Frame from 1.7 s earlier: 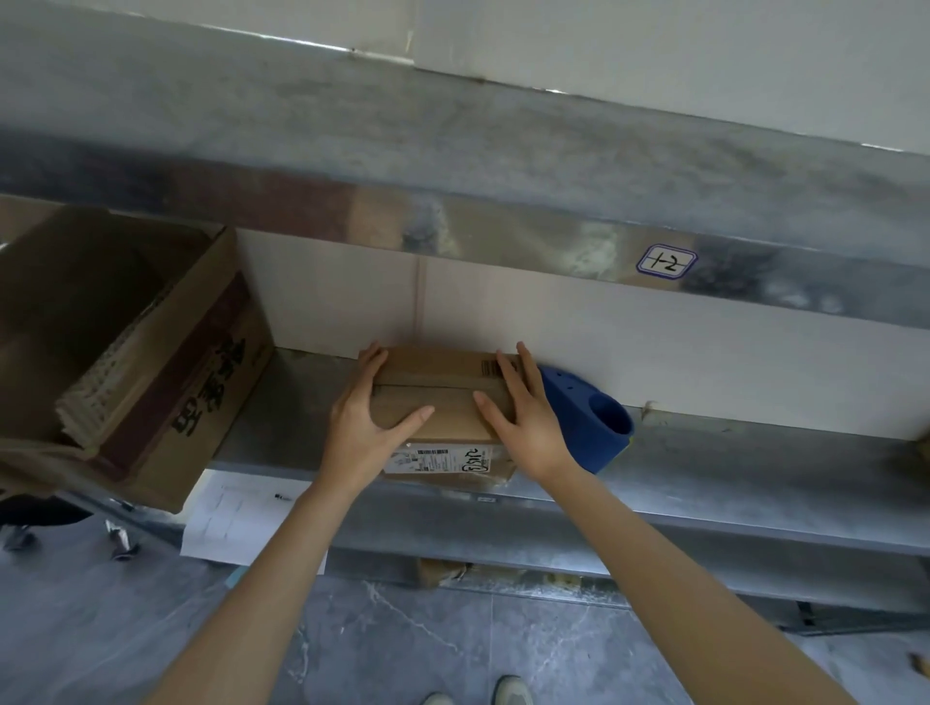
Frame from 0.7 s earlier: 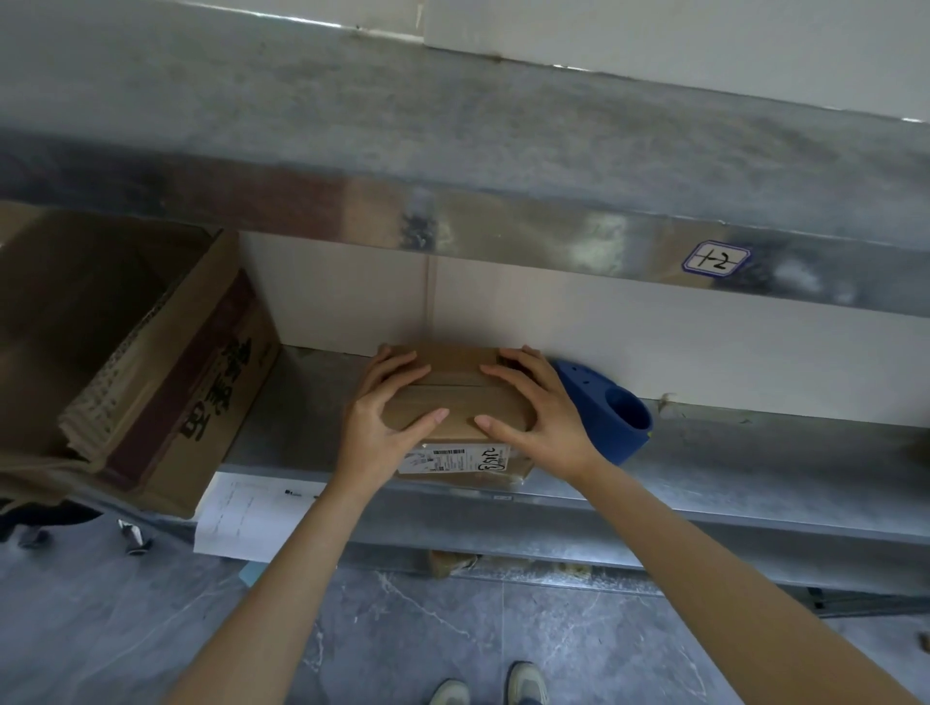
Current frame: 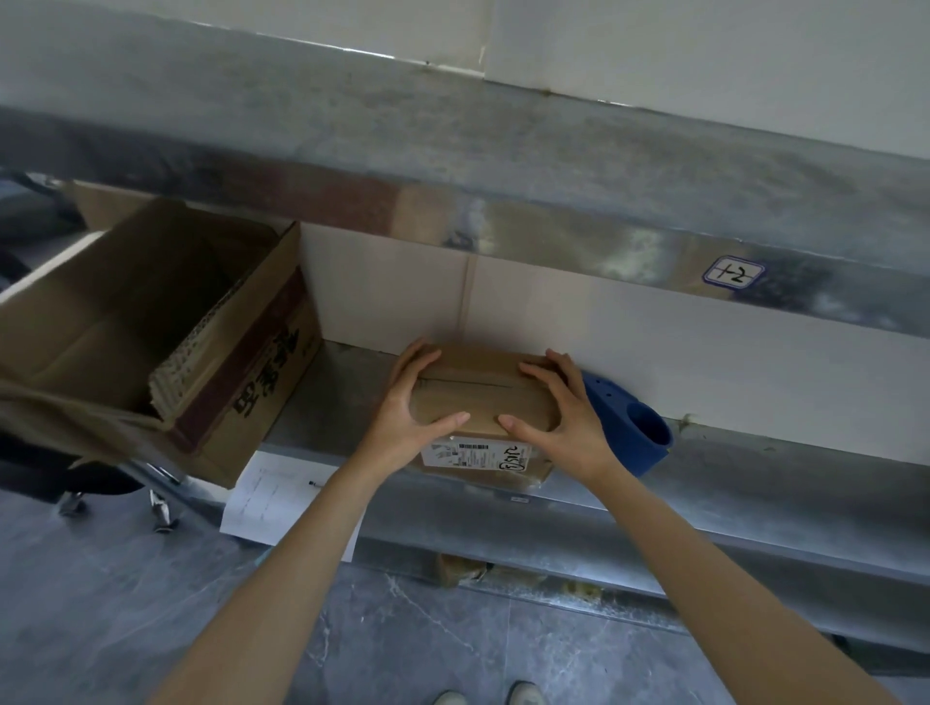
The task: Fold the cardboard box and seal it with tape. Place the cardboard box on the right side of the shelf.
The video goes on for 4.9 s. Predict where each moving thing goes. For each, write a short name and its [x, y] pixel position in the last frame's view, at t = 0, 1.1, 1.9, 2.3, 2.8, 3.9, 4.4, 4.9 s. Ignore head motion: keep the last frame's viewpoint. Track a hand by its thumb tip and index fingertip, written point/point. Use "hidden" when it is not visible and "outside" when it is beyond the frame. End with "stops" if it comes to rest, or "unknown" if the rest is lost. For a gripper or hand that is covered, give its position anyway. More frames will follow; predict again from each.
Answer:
small taped cardboard box with white label: [480, 411] [528, 362] [794, 394] outside outside [929, 478] outside outside
left hand: [471, 417]/[442, 352] [494, 385]/[468, 312] [784, 429]/[775, 342] [885, 449]/[854, 378] [913, 438]/[887, 381] outside outside/[871, 428] [755, 494]/[682, 420]
right hand: [502, 417]/[516, 365] [583, 405]/[617, 347] [867, 452]/outside outside outside outside outside [841, 454]/[851, 379]

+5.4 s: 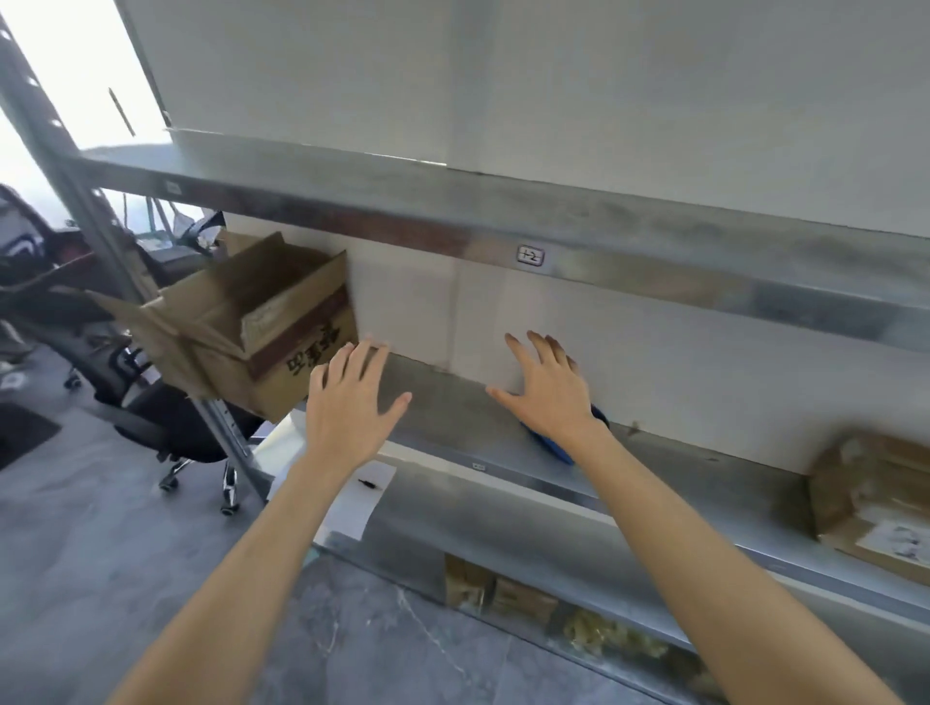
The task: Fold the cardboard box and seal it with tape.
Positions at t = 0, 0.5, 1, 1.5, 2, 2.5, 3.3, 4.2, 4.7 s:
cardboard box with maroon stripe: [276, 327] [276, 327] [266, 315] [264, 320] [309, 332] [355, 344] [357, 355] [397, 349] [404, 355]
left hand: [406, 391]/[381, 354] [285, 334]/[262, 298] [231, 338]/[217, 303] [228, 349]/[213, 334] [242, 344]/[243, 331] [287, 348]/[291, 322] [279, 353]/[270, 320] [329, 314]/[324, 285] [343, 348]/[359, 318]
right hand: [490, 382]/[511, 330] [349, 327]/[359, 283] [297, 311]/[288, 271] [296, 309]/[299, 296] [343, 336]/[347, 323] [366, 358]/[369, 346] [410, 363]/[408, 352] [434, 318]/[450, 325] [429, 331]/[437, 327]

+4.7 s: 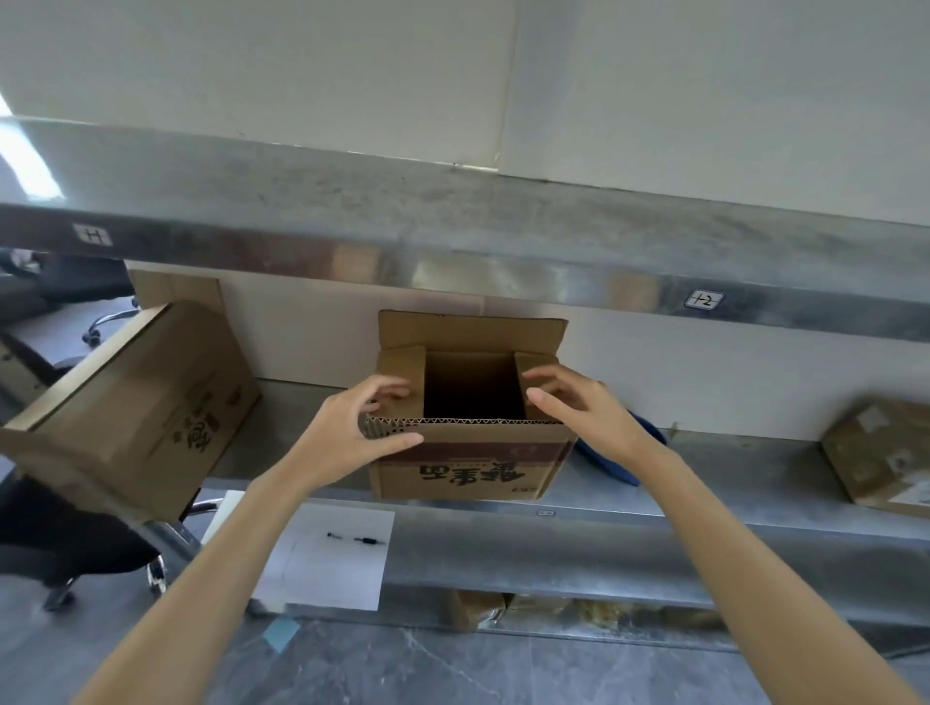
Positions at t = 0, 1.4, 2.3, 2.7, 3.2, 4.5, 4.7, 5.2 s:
cardboard box with maroon stripe: [468, 414] [466, 418] [489, 421] [496, 419] [516, 419] [518, 417] [515, 420] [521, 434]
blue tape dispenser: [622, 452] [622, 452] [622, 452] [622, 452] [620, 438] [653, 387] [659, 375] [542, 375]
left hand: [422, 436]/[412, 382] [403, 406]/[397, 348] [432, 407]/[434, 381] [443, 407]/[445, 382] [438, 409]/[444, 381] [439, 407]/[447, 382] [440, 406]/[448, 382] [454, 414]/[453, 382]
right hand: [531, 393]/[520, 380] [529, 400]/[534, 362] [555, 399]/[552, 376] [554, 386]/[551, 370] [606, 433]/[614, 400] [651, 388]/[655, 345] [657, 370]/[660, 325] [534, 381]/[515, 343]

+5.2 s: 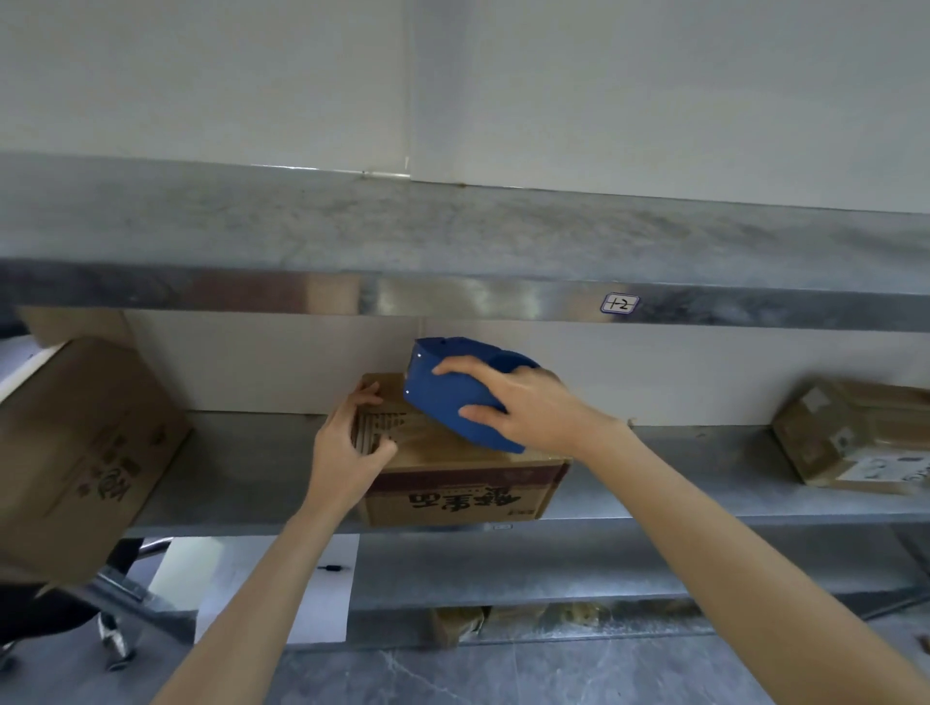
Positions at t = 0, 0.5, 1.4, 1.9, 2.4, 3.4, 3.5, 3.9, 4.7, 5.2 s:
blue tape dispenser: [468, 392] [442, 393] [427, 391] [425, 398] [431, 403] [517, 385] [521, 385] [561, 377] [554, 364] [551, 367]
left hand: [388, 438]/[387, 403] [390, 433]/[385, 405] [380, 415]/[386, 392] [401, 380]/[418, 360] [394, 394]/[413, 387] [313, 392]/[319, 387] [315, 389]/[320, 383] [379, 420]/[358, 384] [377, 425]/[350, 398] [342, 396]/[350, 394]
right hand: [466, 398]/[444, 358] [446, 415]/[416, 371] [451, 419]/[431, 363] [452, 432]/[427, 375] [459, 439]/[430, 384] [535, 417]/[504, 366] [538, 418]/[508, 367] [556, 411]/[533, 356] [532, 394]/[508, 352] [520, 399]/[495, 364]

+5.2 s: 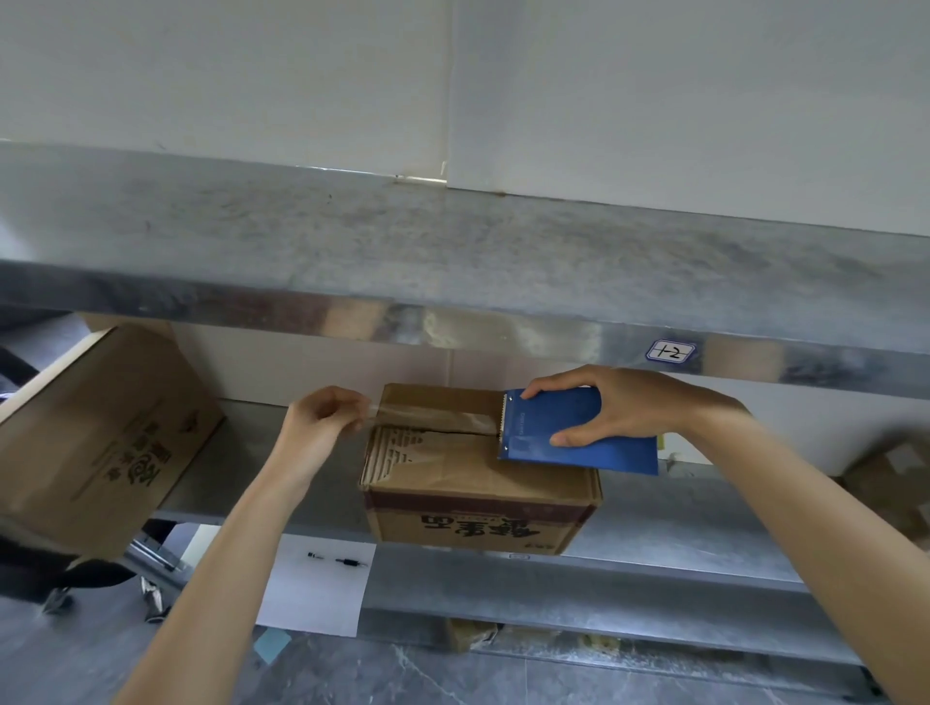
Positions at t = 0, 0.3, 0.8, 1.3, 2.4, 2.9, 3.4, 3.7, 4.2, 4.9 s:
cardboard box with maroon stripe: [477, 468] [477, 468] [477, 468] [477, 468] [482, 470] [476, 466] [480, 469] [487, 473] [506, 472] [511, 473]
blue tape dispenser: [577, 430] [576, 428] [572, 431] [570, 432] [576, 437] [571, 436] [584, 440] [628, 439] [736, 451] [760, 458]
left hand: [361, 408]/[368, 407] [360, 413]/[369, 414] [364, 425]/[372, 423] [376, 431]/[373, 426] [482, 475]/[451, 391] [497, 473]/[472, 397] [492, 470]/[471, 402] [494, 470]/[476, 396] [495, 472]/[481, 399] [503, 474]/[489, 404]
right hand: [546, 435]/[521, 393] [545, 435]/[521, 393] [544, 437]/[520, 393] [542, 436]/[518, 393] [544, 438]/[519, 390] [545, 441]/[516, 388] [558, 441]/[525, 393] [594, 438]/[555, 391] [701, 452]/[655, 399] [729, 461]/[682, 410]

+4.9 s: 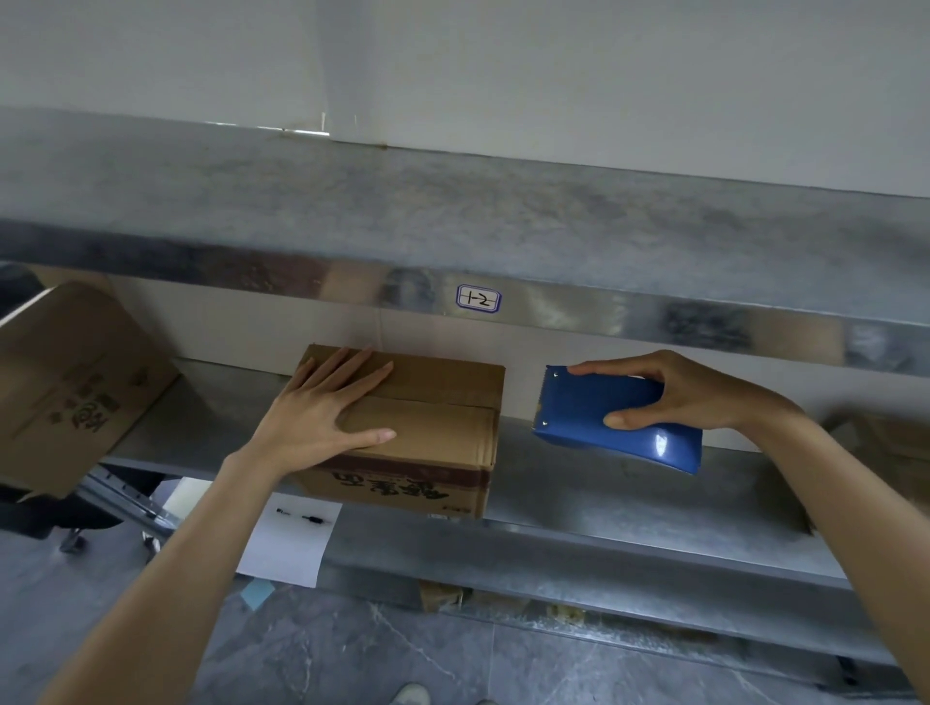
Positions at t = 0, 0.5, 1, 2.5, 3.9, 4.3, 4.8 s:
blue tape dispenser: [616, 417] [587, 422] [563, 415] [530, 444] [492, 426] stops
left hand: [390, 429]/[391, 363] [390, 429]/[391, 361] [389, 429]/[391, 361] [379, 424]/[382, 367] [354, 402]/[362, 352] [335, 379]/[335, 339] [354, 422]/[372, 367]
right hand: [604, 423]/[568, 372] [564, 427]/[536, 385] [532, 419]/[509, 379] [537, 426]/[555, 382] [419, 400]/[427, 355] [459, 374]/[466, 346] [409, 421]/[395, 383]

